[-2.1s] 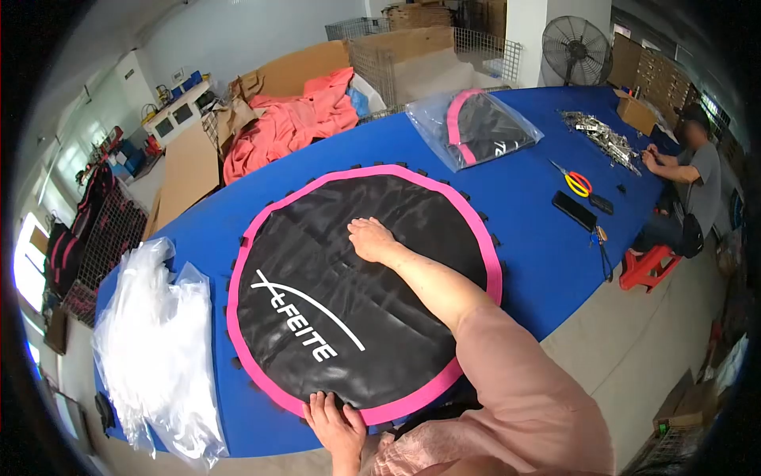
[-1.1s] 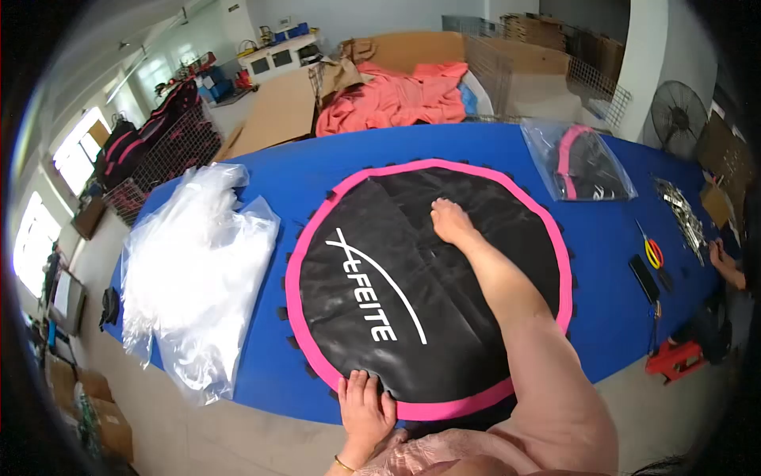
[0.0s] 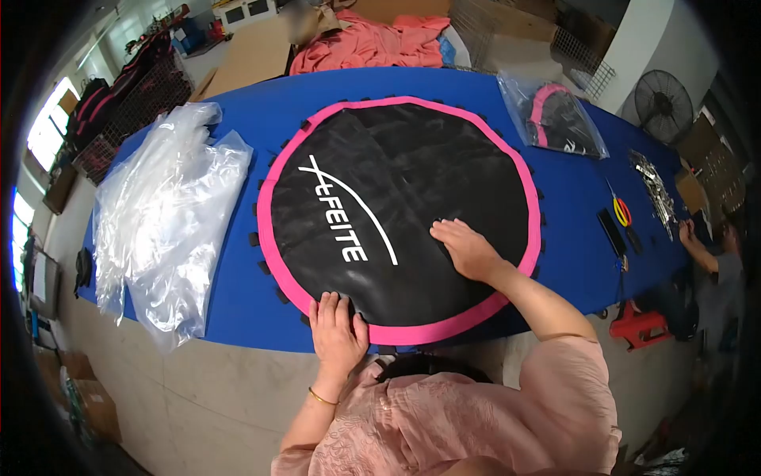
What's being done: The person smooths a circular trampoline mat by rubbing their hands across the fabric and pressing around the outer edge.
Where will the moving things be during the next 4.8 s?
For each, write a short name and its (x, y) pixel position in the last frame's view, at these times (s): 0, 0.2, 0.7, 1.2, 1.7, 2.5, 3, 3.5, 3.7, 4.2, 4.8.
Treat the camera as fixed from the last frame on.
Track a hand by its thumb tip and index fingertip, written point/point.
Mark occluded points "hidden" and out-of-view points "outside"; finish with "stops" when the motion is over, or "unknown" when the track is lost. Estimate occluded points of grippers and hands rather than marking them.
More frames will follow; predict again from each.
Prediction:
right hand: (448, 243)/(435, 231) (466, 280)/(454, 268) (433, 290)/(426, 274) (466, 288)/(463, 274) (460, 263)/(456, 250) (385, 272)/(377, 257) (370, 298)/(351, 284) (320, 257)/(302, 244) (363, 229)/(355, 221) (402, 206)/(384, 190) (459, 175)/(452, 164)

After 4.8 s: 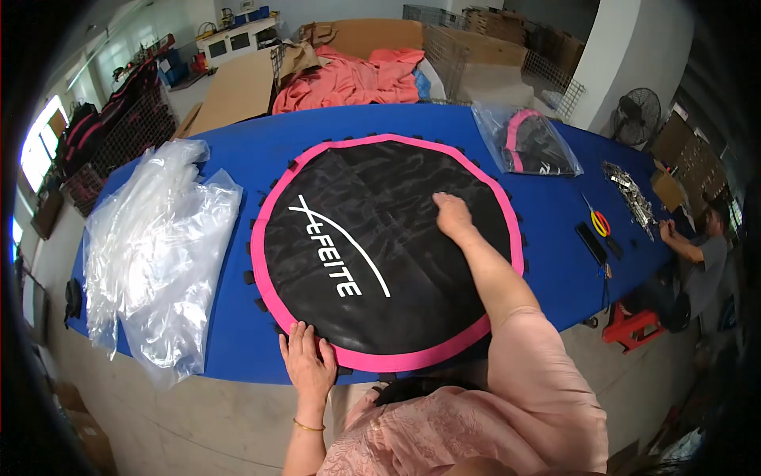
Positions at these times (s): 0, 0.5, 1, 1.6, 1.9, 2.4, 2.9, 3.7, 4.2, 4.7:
right hand: (442, 207)/(434, 197) (406, 203)/(396, 189) (317, 222)/(304, 214) (293, 278)/(269, 270) (326, 309)/(303, 300) (460, 306)/(457, 292) (480, 289)/(479, 275) (458, 299)/(452, 286) (442, 307)/(435, 293) (386, 356)/(370, 345)

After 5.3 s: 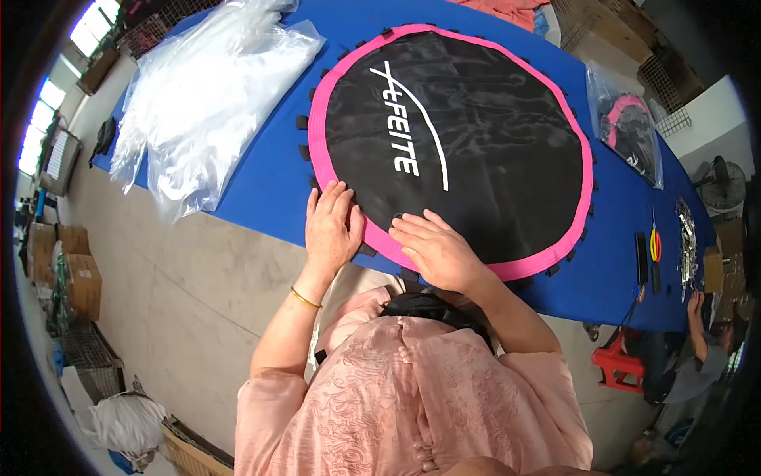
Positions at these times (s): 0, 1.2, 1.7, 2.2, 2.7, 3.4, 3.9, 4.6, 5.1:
round black trampoline mat with pink rim: (452, 145) (452, 145) (452, 145) (452, 145) (452, 145) (452, 145) (452, 145) (477, 152) (481, 152)
small black ring clip: hidden hidden hidden hidden (361, 192) hidden hidden (438, 226) hidden
right hand: (409, 252)/(396, 234) (473, 238)/(471, 216) (453, 187)/(453, 167) (385, 183)/(380, 164) (422, 230)/(414, 207) (467, 231)/(462, 210) (487, 241)/(490, 220) (441, 248)/(436, 226) (507, 233)/(515, 214)

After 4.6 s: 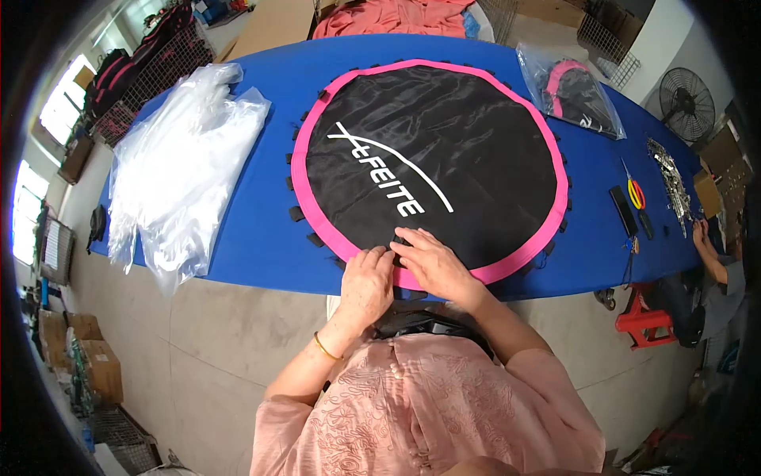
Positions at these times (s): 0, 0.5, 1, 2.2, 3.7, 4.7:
left hand: (387, 276)/(392, 251) (405, 260)/(394, 235) (326, 189)/(320, 173) (339, 180)/(337, 161) (359, 232)/(360, 207) (400, 270)/(404, 245)
right hand: (406, 261)/(396, 243) (468, 231)/(470, 211) (491, 231)/(496, 214) stops

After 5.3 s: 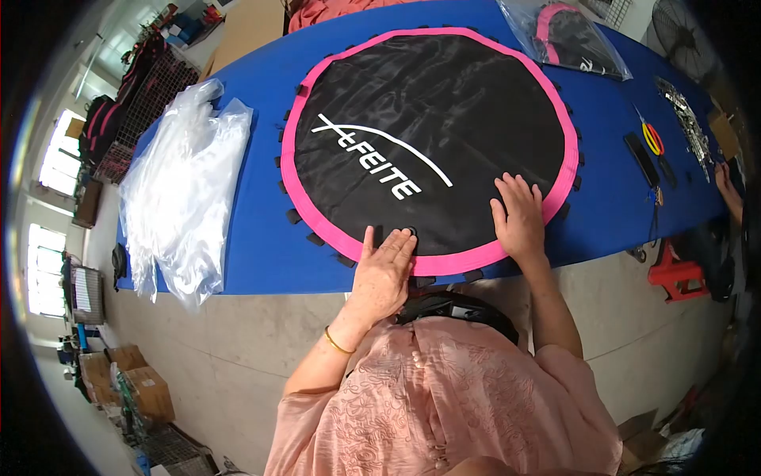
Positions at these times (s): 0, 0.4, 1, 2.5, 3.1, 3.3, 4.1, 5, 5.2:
small black ring clip: (408, 234) (422, 234) (411, 225) (366, 248) stops
left hand: (411, 265)/(415, 238) (420, 267)/(428, 239) (376, 245)/(374, 218) (372, 254)/(368, 252) stops
right hand: (497, 202)/(500, 181) (494, 203)/(498, 182) (439, 211)/(435, 198) (396, 119)/(397, 119) (423, 102)/(423, 99) (449, 92)/(449, 91) (478, 92)/(478, 91) (419, 111)/(420, 108) (416, 119)/(414, 112)

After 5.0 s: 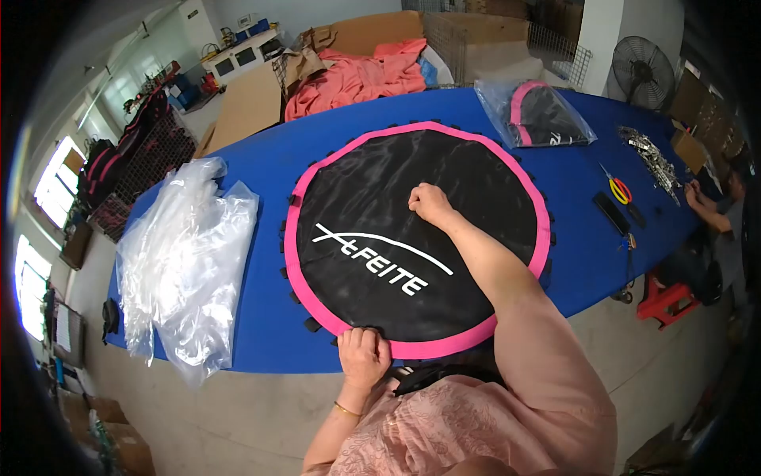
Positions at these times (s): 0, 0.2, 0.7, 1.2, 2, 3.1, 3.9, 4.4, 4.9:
left hand: (380, 338)/(376, 335) (379, 337)/(376, 334) (380, 338)/(376, 335) (380, 337)/(376, 336) (381, 338)/(377, 334) (380, 338)/(376, 336) (351, 322)/(333, 304) stops
right hand: (411, 206)/(412, 204) (409, 213)/(408, 207) (426, 230)/(424, 225) (408, 209)/(409, 207) (354, 207)/(355, 207) (367, 241)/(367, 239) (306, 262)/(307, 259) (306, 266)/(306, 260) (333, 250)/(332, 245)

